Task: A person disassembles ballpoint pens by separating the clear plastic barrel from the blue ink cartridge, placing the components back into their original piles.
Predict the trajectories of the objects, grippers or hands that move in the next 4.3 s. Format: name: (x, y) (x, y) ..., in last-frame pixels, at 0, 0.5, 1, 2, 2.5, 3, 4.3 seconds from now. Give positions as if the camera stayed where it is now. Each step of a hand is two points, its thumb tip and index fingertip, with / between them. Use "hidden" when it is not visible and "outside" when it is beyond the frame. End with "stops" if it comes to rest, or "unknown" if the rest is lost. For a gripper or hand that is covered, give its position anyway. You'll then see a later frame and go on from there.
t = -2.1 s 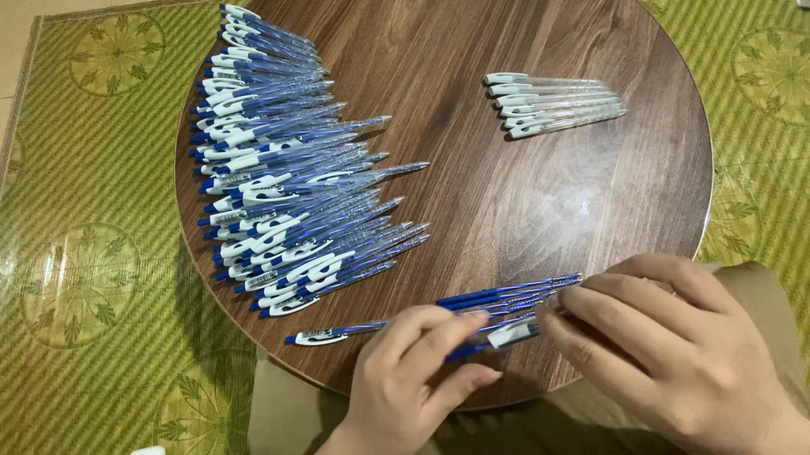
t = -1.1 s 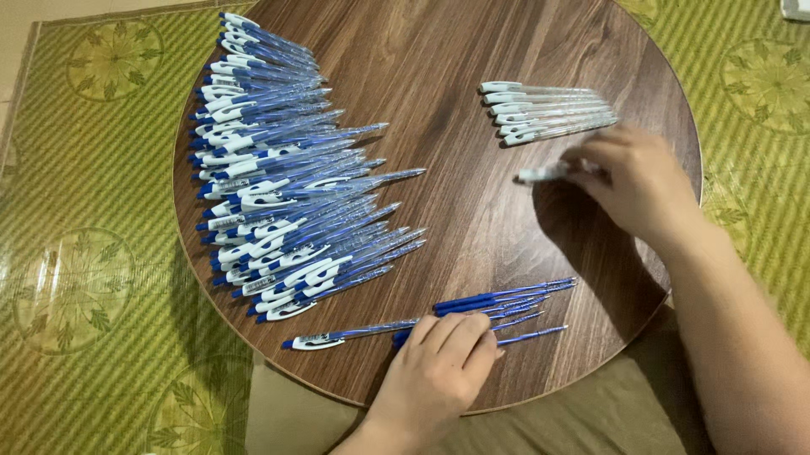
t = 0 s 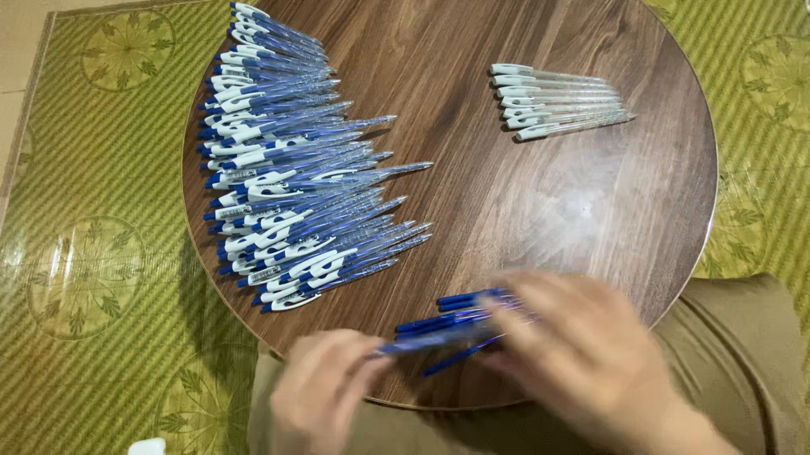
clear pen barrel with white clip: (437, 339) (490, 351) (548, 306) (584, 166) (585, 153) (585, 153) (549, 88)
blue ink cartridge: hidden hidden (458, 327) (489, 328) hidden hidden hidden
left hand: (382, 361)/(376, 341) (407, 371)/(410, 374) (398, 364)/(405, 321) (484, 357)/(474, 337) (509, 366)/(486, 287) (524, 354)/(494, 282) (330, 281)/(313, 270)
right hand: (488, 356)/(490, 310) (503, 343)/(496, 329) (578, 266)/(562, 289) (597, 179)/(590, 155) (555, 273)/(528, 260) (559, 274)/(530, 280) (523, 88)/(552, 24)

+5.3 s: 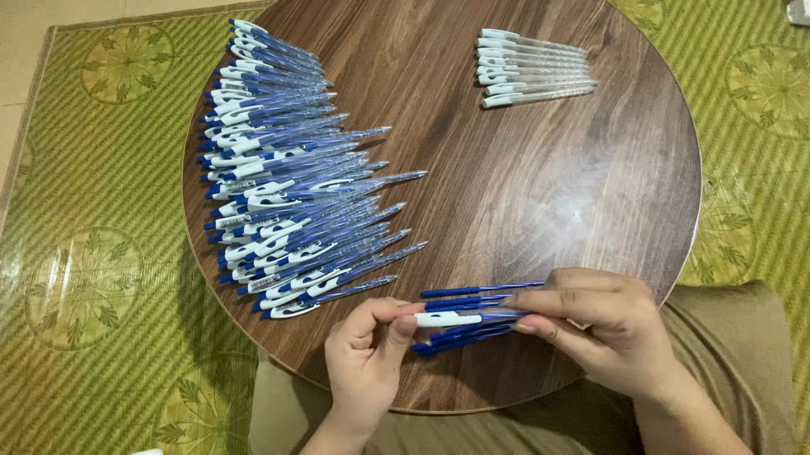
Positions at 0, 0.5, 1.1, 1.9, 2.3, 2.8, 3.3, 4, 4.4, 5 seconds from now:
clear pen barrel with white clip: (494, 316) (595, 295) (678, 217) (544, 104) stops
clear pen barrel with white clip: (335, 294) (335, 294) (335, 294) (335, 294) (345, 317) (501, 297) (528, 286) (586, 267) (587, 175) (544, 115)
blue ink cartridge: hidden (469, 316) (495, 320) (471, 334) (471, 334) hidden hidden hidden hidden hidden
blue ink cartridge: hidden hidden hidden hidden hidden hidden hidden (489, 309) (488, 315) (473, 330)
left hand: (409, 318)/(420, 315) (405, 314)/(425, 298) (463, 330)/(462, 322) (346, 310)/(334, 302) (332, 321)/(325, 318) (444, 323)/(443, 299) (409, 301)/(444, 319) (470, 333)/(471, 308) (465, 327)/(463, 316) (406, 316)/(402, 297)
right hand: (521, 324)/(509, 301) (635, 302)/(617, 282) (660, 221)/(691, 198) (609, 173)/(585, 158) (562, 218)/(543, 200) (560, 280)/(524, 282) (585, 279)/(550, 279) (659, 235)/(612, 252) (665, 158)/(609, 168) (617, 160)/(593, 149)

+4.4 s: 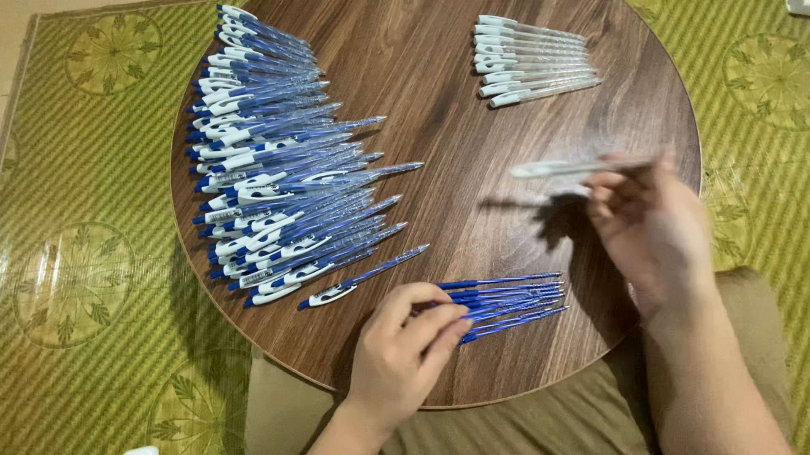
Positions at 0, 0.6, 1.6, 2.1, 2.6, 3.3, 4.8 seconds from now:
clear pen barrel with white clip: (589, 166) (545, 103) stops
clear pen barrel with white clip: (367, 274) (367, 274) (505, 285) (566, 264) (652, 240) (551, 110) (551, 110)
blue ink cartridge: (487, 310) (472, 324) hidden hidden hidden hidden hidden
blue ink cartridge: hidden hidden hidden (479, 298) (481, 315) hidden hidden
left hand: (464, 322)/(462, 311) (404, 310)/(399, 292) (402, 327)/(419, 325) (370, 308)/(409, 324) (449, 331)/(450, 323) (470, 328)/(453, 304) (386, 307)/(407, 315)
right hand: (667, 149)/(609, 159) (618, 150)/(593, 139) (565, 251)/(530, 263) (628, 227)/(597, 248) (757, 200)/(682, 223) (600, 168)/(582, 148) (602, 240)/(568, 251)

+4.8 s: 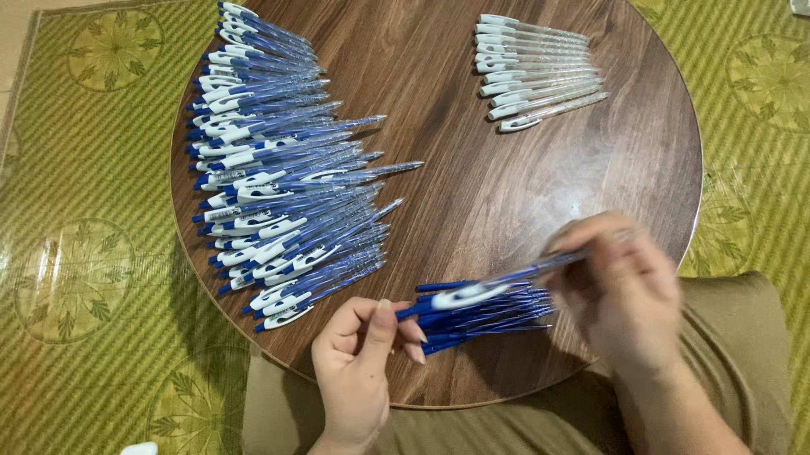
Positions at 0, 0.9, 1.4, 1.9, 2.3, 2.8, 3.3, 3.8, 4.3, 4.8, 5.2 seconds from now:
clear pen barrel with white clip: (532, 270) (683, 202) (565, 125) (568, 111) (568, 111) (568, 111) (568, 111) (568, 111) (568, 111) (568, 111) hidden
clear pen barrel with white clip: (327, 292) (327, 292) (327, 292) (327, 292) (327, 296) (506, 285) (596, 261) (642, 254) (574, 162) (555, 126) (539, 87)
blue ink cartridge: (481, 287) (481, 319) (473, 321) (465, 329) hidden hidden hidden hidden hidden hidden hidden
blue ink cartridge: hidden hidden hidden hidden hidden hidden (500, 290) (479, 306) (484, 325) hidden hidden
left hand: (384, 306)/(405, 314) (457, 327)/(456, 321) (482, 334)/(479, 321) (319, 310)/(300, 305) (298, 320)/(287, 320) (405, 327)/(422, 315) (401, 305)/(432, 311) (448, 319)/(448, 312) (478, 330)/(470, 317) (475, 352)/(462, 286) (475, 338)/(469, 274)
right hand: (600, 240)/(566, 251) (795, 166)/(725, 182) (616, 154)/(607, 151) (608, 172)/(603, 147) (586, 205)/(573, 191) (569, 246)/(534, 264) (680, 223)/(640, 242) (756, 220)/(686, 237) (623, 149)/(615, 157) (546, 144)/(550, 135) (520, 105)/(531, 101)

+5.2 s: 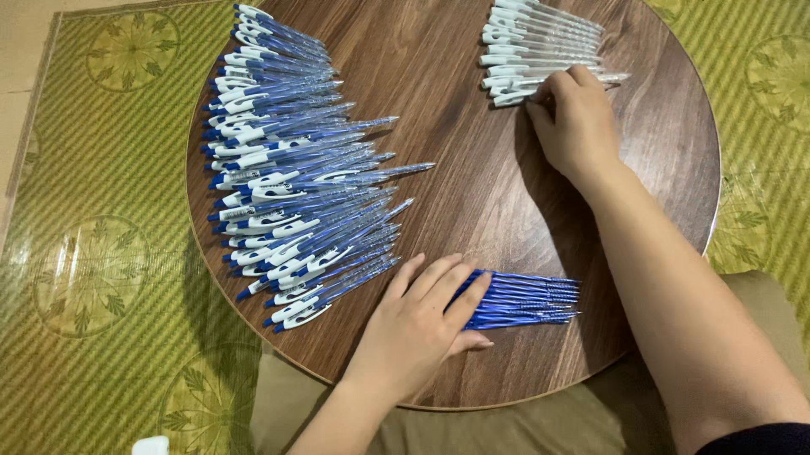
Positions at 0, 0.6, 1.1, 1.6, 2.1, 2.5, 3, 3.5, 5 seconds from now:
clear pen barrel with white clip: (342, 291) (342, 291) (356, 292) (428, 294) (531, 255) (590, 234) (690, 205) (583, 141) (555, 111)
blue ink cartridge: hidden hidden hidden hidden hidden (475, 266) (463, 285) (488, 311) hidden
left hand: (490, 340)/(485, 277) (364, 344)/(341, 308) (326, 322)/(316, 318) (359, 322)/(360, 305) (427, 274)/(435, 274) (394, 289)/(412, 255) (447, 293)/(445, 287) (476, 330)/(473, 322) (426, 338)/(424, 333)
right hand: (537, 108)/(547, 104) (551, 206)/(553, 197) (567, 208)/(568, 195) (527, 286)/(520, 223) (595, 238)/(567, 243) (671, 205)/(634, 215) (801, 163)/(751, 182) (608, 147)/(622, 119) (565, 304)/(531, 315)

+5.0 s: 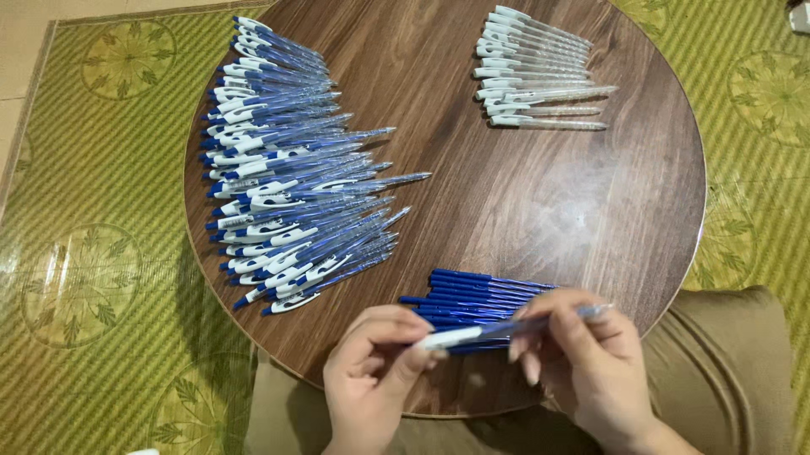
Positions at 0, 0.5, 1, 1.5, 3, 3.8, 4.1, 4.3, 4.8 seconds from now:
clear pen barrel with white clip: (513, 327) (509, 328) (585, 320) (600, 201) (545, 102) stops
clear pen barrel with white clip: hidden hidden hidden hidden (336, 276) (514, 299) (524, 311) (518, 315) (585, 305)
blue ink cartridge: hidden hidden (468, 350) (490, 361) (477, 338) hidden hidden hidden hidden
left hand: (426, 343)/(424, 339) (383, 318)/(407, 332) (462, 377)/(444, 323) (497, 363)/(487, 355) (312, 311)/(294, 297) (426, 330)/(428, 322) (419, 321)/(425, 326) (405, 309)/(415, 323) (475, 385)/(449, 316)
right hand: (561, 309)/(528, 320) (553, 334)/(529, 328) (631, 319)/(594, 313) (656, 187)/(634, 195) (559, 192)/(545, 158) (570, 275)/(540, 282) (577, 305)/(550, 304) (570, 313)/(541, 313) (645, 282)/(608, 293)

